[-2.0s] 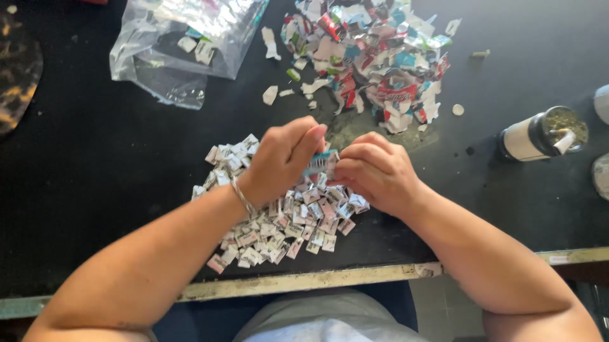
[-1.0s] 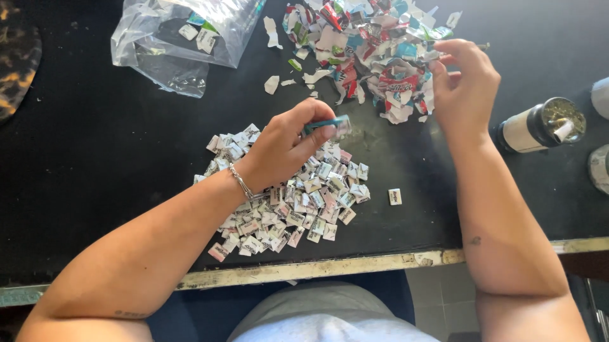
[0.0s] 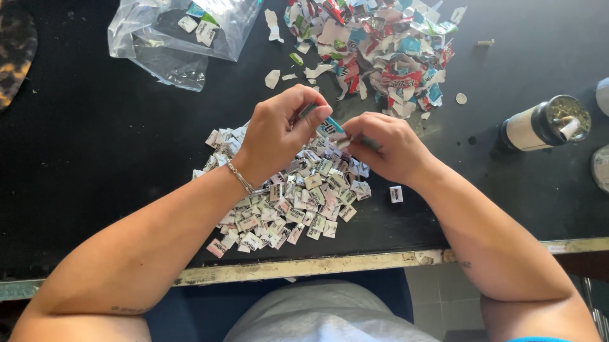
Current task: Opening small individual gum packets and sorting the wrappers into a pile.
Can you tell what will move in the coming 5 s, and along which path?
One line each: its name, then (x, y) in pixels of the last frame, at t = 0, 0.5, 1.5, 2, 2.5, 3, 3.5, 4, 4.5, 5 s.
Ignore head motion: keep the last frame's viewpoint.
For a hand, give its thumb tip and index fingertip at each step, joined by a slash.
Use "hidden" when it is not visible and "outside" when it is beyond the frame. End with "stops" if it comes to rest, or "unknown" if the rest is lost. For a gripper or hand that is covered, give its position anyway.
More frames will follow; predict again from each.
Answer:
teal gum packet: (329, 127) (336, 126) (326, 119) (344, 121) (348, 143) (338, 144) (348, 148) (309, 129) (289, 104) (313, 41)
left hand: (324, 110)/(327, 108) (323, 107)/(333, 105) (311, 98)/(320, 101) (321, 108)/(326, 98) (342, 141)/(348, 124) (328, 124)/(335, 111) (329, 129)/(327, 136) (298, 102)/(290, 105) (267, 67)/(265, 73) (314, 19)/(301, 20)
right hand: (344, 144)/(344, 136) (347, 134)/(343, 129) (352, 134)/(351, 131) (383, 106)/(349, 106) (358, 137)/(350, 135) (339, 165)/(334, 159) (366, 153)/(338, 110) (340, 155)/(331, 147) (346, 139)/(332, 138) (344, 148)/(319, 138)

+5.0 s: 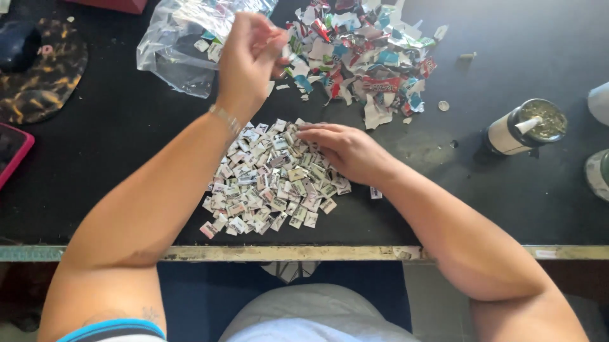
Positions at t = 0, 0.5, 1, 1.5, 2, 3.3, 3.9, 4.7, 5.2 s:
teal gum packet: hidden hidden hidden hidden hidden (189, 42) (315, 115) (317, 147) (319, 153)
left hand: (285, 35)/(275, 36) outside (202, 46)/(197, 44) (225, 50)/(209, 41) (223, 73)/(222, 68) (174, 49)/(176, 35) (295, 112)/(295, 103) (318, 153)/(313, 132) (320, 157)/(308, 141)
right hand: (322, 146)/(298, 136) (327, 140)/(311, 135) (329, 126)/(322, 128) (330, 125)/(322, 126) (331, 128)/(322, 130) (330, 131)/(322, 135) (340, 110)/(339, 113) (323, 142)/(325, 150) (327, 150)/(330, 160)

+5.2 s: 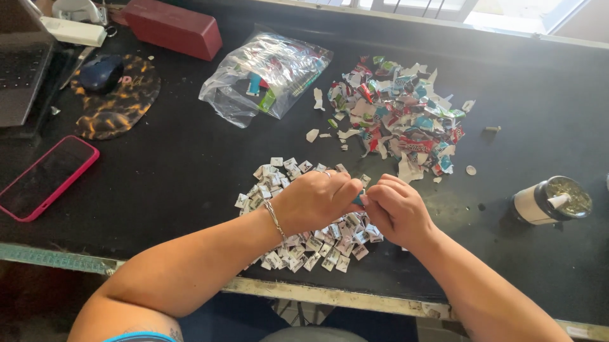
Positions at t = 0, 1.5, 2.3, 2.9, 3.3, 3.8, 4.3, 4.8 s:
teal gum packet: (359, 199) (348, 189) (348, 187) (357, 179) (361, 183) (360, 187) (347, 181) (350, 193)
left hand: (362, 204)/(351, 187) (359, 198)/(353, 184) (342, 175)/(359, 196) (351, 178)/(366, 194) (353, 190)/(373, 184) (357, 197)/(370, 183) (354, 187)/(354, 170) (346, 183)/(349, 183)
right hand: (366, 198)/(367, 207) (371, 192)/(363, 194) (419, 142)/(430, 155) (361, 185)/(369, 175) (367, 181)/(373, 179) (369, 182)/(372, 185) (361, 192)/(367, 195) (356, 212)/(360, 218)

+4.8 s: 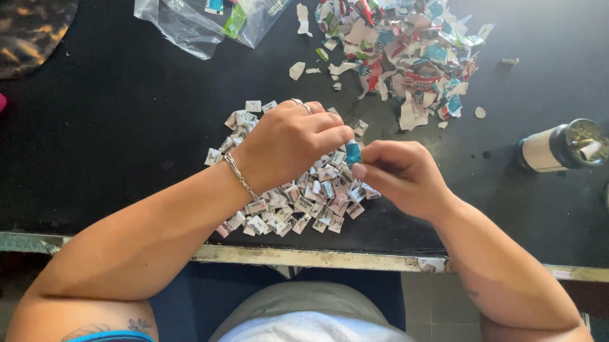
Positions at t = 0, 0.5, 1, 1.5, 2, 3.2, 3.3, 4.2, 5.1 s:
teal gum packet: (348, 146) (349, 149) (340, 141) (355, 131) (350, 133) (353, 144) (355, 146) (347, 134) (300, 94)
torn teal wrapper piece: (353, 154) (382, 102) hidden hidden hidden hidden hidden hidden hidden
left hand: (343, 135)/(347, 135) (354, 158)/(362, 143) (347, 157)/(361, 128) (360, 147)/(364, 115) (338, 126)/(355, 116) (355, 152)/(367, 140) (359, 156)/(363, 144) (348, 148)/(354, 117) (303, 84)/(307, 78)
right hand: (355, 169)/(359, 176) (385, 119)/(379, 115) (465, 57)/(492, 32) (357, 130)/(367, 123) (357, 136)/(357, 138) (439, 81)/(423, 84) (459, 63)/(452, 63) (361, 131)/(363, 129) (324, 168)/(308, 130)

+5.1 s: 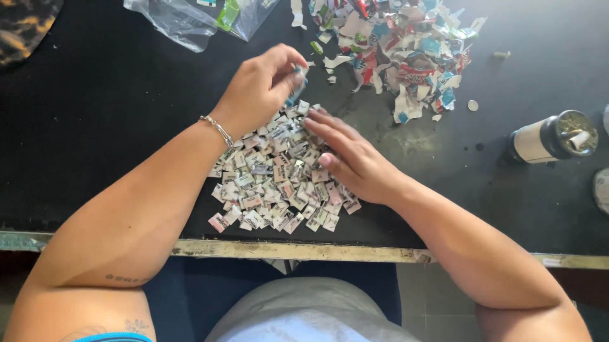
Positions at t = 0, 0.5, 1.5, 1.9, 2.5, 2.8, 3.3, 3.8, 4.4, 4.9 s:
teal gum packet: (297, 85) (314, 90) (345, 122) (353, 112) (353, 136) (349, 135) (349, 140) (354, 136) (346, 135) (353, 138)
left hand: (300, 76)/(304, 69) (318, 98)/(317, 68) (353, 137)/(353, 108) (346, 117)/(354, 128) (349, 122)/(347, 144) (345, 122)/(348, 139) (349, 140)/(343, 138) (362, 152)/(350, 119) (343, 122)/(353, 134) (347, 129)/(359, 125)
right hand: (322, 159)/(305, 122) (399, 85)/(400, 82) (368, 120)/(361, 121) (376, 113)/(370, 114) (359, 134)/(359, 133) (357, 134)/(359, 134) (359, 142)/(349, 141) (364, 134)/(358, 153) (362, 139)/(362, 157) (365, 138)/(353, 148)

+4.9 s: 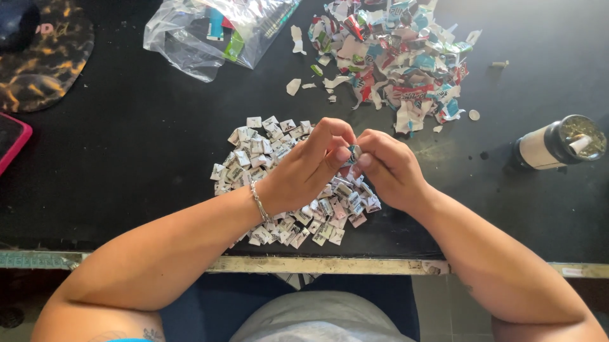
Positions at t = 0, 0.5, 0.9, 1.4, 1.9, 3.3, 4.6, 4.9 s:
teal gum packet: (351, 155) (357, 145) (354, 149) (351, 150) (350, 145) (331, 139) (344, 144) (348, 153)
left hand: (344, 147)/(356, 142) (355, 155)/(355, 148) (346, 144)/(363, 151) (352, 162)/(356, 142) (340, 137)/(357, 151) (333, 144)/(329, 139) (345, 154)/(347, 135) (339, 139)/(350, 142)
right hand: (362, 154)/(352, 164) (373, 144)/(363, 160) (371, 141)/(368, 162) (361, 153)/(362, 162) (368, 144)/(375, 160) (449, 77)/(442, 77) (356, 151)/(351, 143) (359, 150)/(350, 152)

